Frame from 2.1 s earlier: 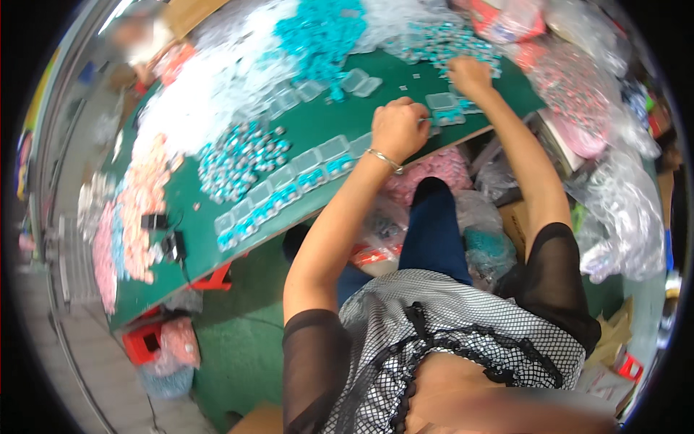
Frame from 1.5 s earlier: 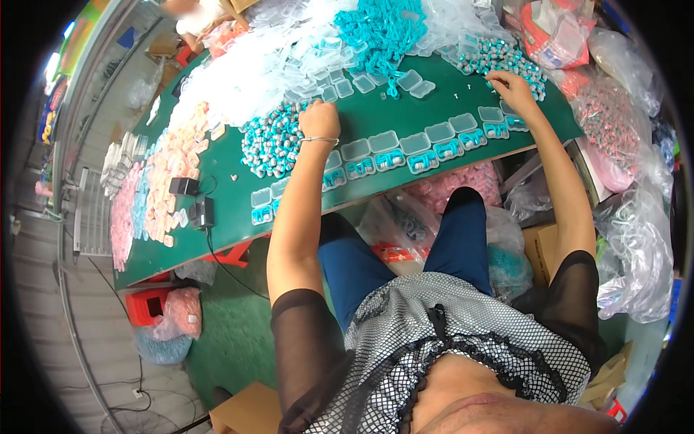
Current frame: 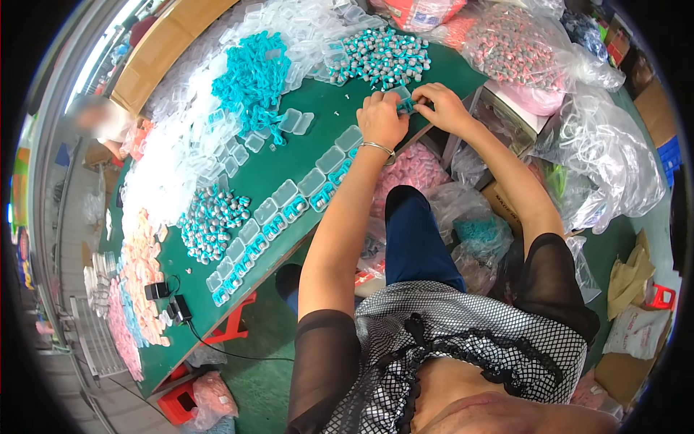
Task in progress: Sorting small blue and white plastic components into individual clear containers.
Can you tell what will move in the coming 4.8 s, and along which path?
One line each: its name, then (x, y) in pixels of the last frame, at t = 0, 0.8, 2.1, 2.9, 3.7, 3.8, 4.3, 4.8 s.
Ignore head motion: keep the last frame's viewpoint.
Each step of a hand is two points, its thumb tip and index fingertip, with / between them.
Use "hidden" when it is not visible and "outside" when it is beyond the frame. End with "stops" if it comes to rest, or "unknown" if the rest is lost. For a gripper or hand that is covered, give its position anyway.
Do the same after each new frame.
clear plastic case with blue parts: (403, 102) (411, 109) (416, 99) (416, 116) (411, 108) (411, 107) (407, 101) (407, 101)
left hand: (404, 115)/(399, 104) (408, 125)/(402, 111) (396, 107)/(386, 94) (413, 125)/(406, 118) (388, 142)/(383, 123) (389, 144)/(381, 119) (390, 140)/(377, 108) (390, 134)/(385, 122)
right hand: (418, 107)/(415, 101) (431, 103)/(421, 93) (425, 104)/(422, 89) (423, 122)/(420, 110) (394, 108)/(384, 102) (394, 108)/(385, 103) (411, 119)/(402, 115) (416, 128)/(405, 117)

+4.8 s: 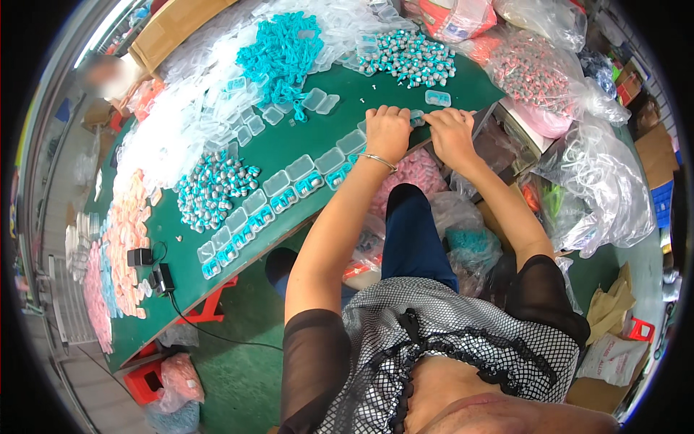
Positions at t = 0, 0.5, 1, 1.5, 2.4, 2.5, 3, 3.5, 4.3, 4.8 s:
clear plastic case with blue parts: (416, 118) (415, 118) (407, 108) hidden hidden hidden (416, 105) stops
clear plastic case with blue parts: hidden hidden (383, 133) (391, 134) (389, 109) stops
clear plastic case with blue parts: (354, 148) (354, 148) hidden hidden (364, 149) (362, 151) (368, 148) (377, 144) (378, 120) (371, 121)
clear plastic case with blue parts: (335, 170) (335, 170) (335, 170) (335, 170) hidden hidden hidden hidden (343, 168) (351, 165)
left hand: (409, 130)/(406, 118) (408, 128)/(404, 120) (384, 153)/(374, 130) (386, 138)/(373, 105) (368, 165)/(353, 138) (366, 170)/(352, 142) (368, 158)/(352, 123) (371, 154)/(365, 147) (343, 188)/(333, 166) (346, 180)/(340, 156)
right hand: (434, 128)/(426, 116) (420, 125)/(416, 113) (410, 110)/(401, 97) (394, 121)/(389, 111) (408, 116)/(398, 105) (405, 113)/(392, 102) (376, 134)/(372, 125) (383, 150)/(377, 138) (347, 152)/(335, 145) (361, 171)/(350, 157)

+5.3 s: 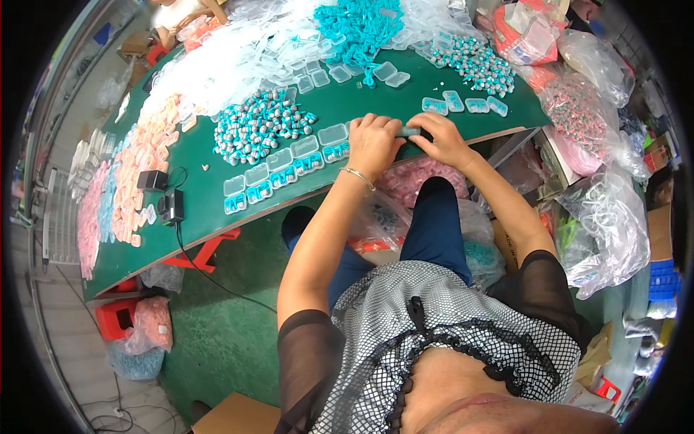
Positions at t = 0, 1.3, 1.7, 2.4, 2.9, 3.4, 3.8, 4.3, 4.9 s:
clear plastic case with blue parts: (409, 131) (420, 113) stops
clear plastic case with blue parts: hidden (377, 140) (377, 140) (376, 144) (389, 120) (396, 121) stops
clear plastic case with blue parts: (335, 148) (335, 148) (335, 148) hidden hidden (340, 145) (338, 145) (343, 144) (365, 130)
left hand: (400, 145)/(399, 131) (372, 154)/(368, 131) (372, 155)/(368, 135) (370, 154)/(368, 141) (343, 150)/(336, 129) (338, 163)/(333, 145) (331, 158)/(328, 136) (336, 155)/(333, 139) (309, 185)/(301, 158)
right hand: (415, 136)/(413, 124) (401, 150)/(390, 139) (399, 154)/(390, 139) (379, 153)/(376, 139) (403, 127)/(405, 123) (347, 132)/(342, 122) (343, 158)/(334, 140) (348, 153)/(344, 141) (308, 152)/(309, 141)

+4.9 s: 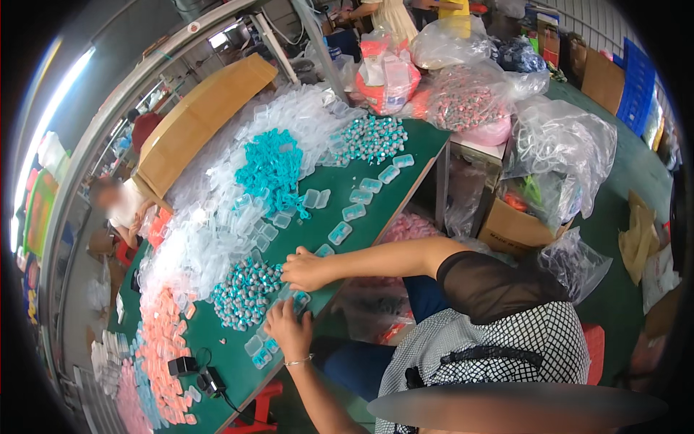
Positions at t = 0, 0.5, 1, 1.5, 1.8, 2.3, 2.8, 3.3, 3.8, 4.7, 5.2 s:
clear plastic case with blue parts: (298, 298) (302, 292) (300, 299) (302, 296) (302, 297) (299, 300) (303, 302) (302, 295) (305, 266) stops
left hand: (308, 315)/(290, 299) (307, 307)/(282, 290) (305, 310)/(287, 305) (305, 309)/(291, 302) (305, 309)/(292, 302) (305, 309)/(293, 304) (301, 304)/(288, 296) (305, 301)/(297, 299) (293, 329)/(271, 318) (290, 315)/(279, 309) (296, 319)/(284, 314)
right hand: (294, 291)/(290, 283) (300, 281)/(293, 276) (297, 289)/(293, 285) (299, 289)/(297, 286) (302, 291)/(300, 287) (308, 298)/(301, 292) (314, 305)/(305, 298) (309, 296)/(300, 289) (309, 272)/(299, 265) (301, 314)/(286, 305) (301, 309)/(292, 302)

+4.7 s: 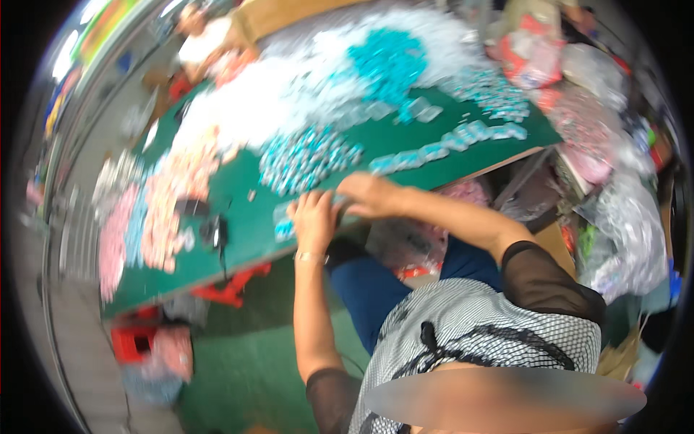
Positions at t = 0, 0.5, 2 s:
clear plastic case with blue parts: (340, 203) (343, 202) (366, 176)
left hand: (339, 206)/(331, 194) (341, 212)/(333, 201) (330, 225)/(316, 216)
right hand: (349, 210)/(341, 194) (352, 206)/(348, 195) (333, 194)/(328, 189)

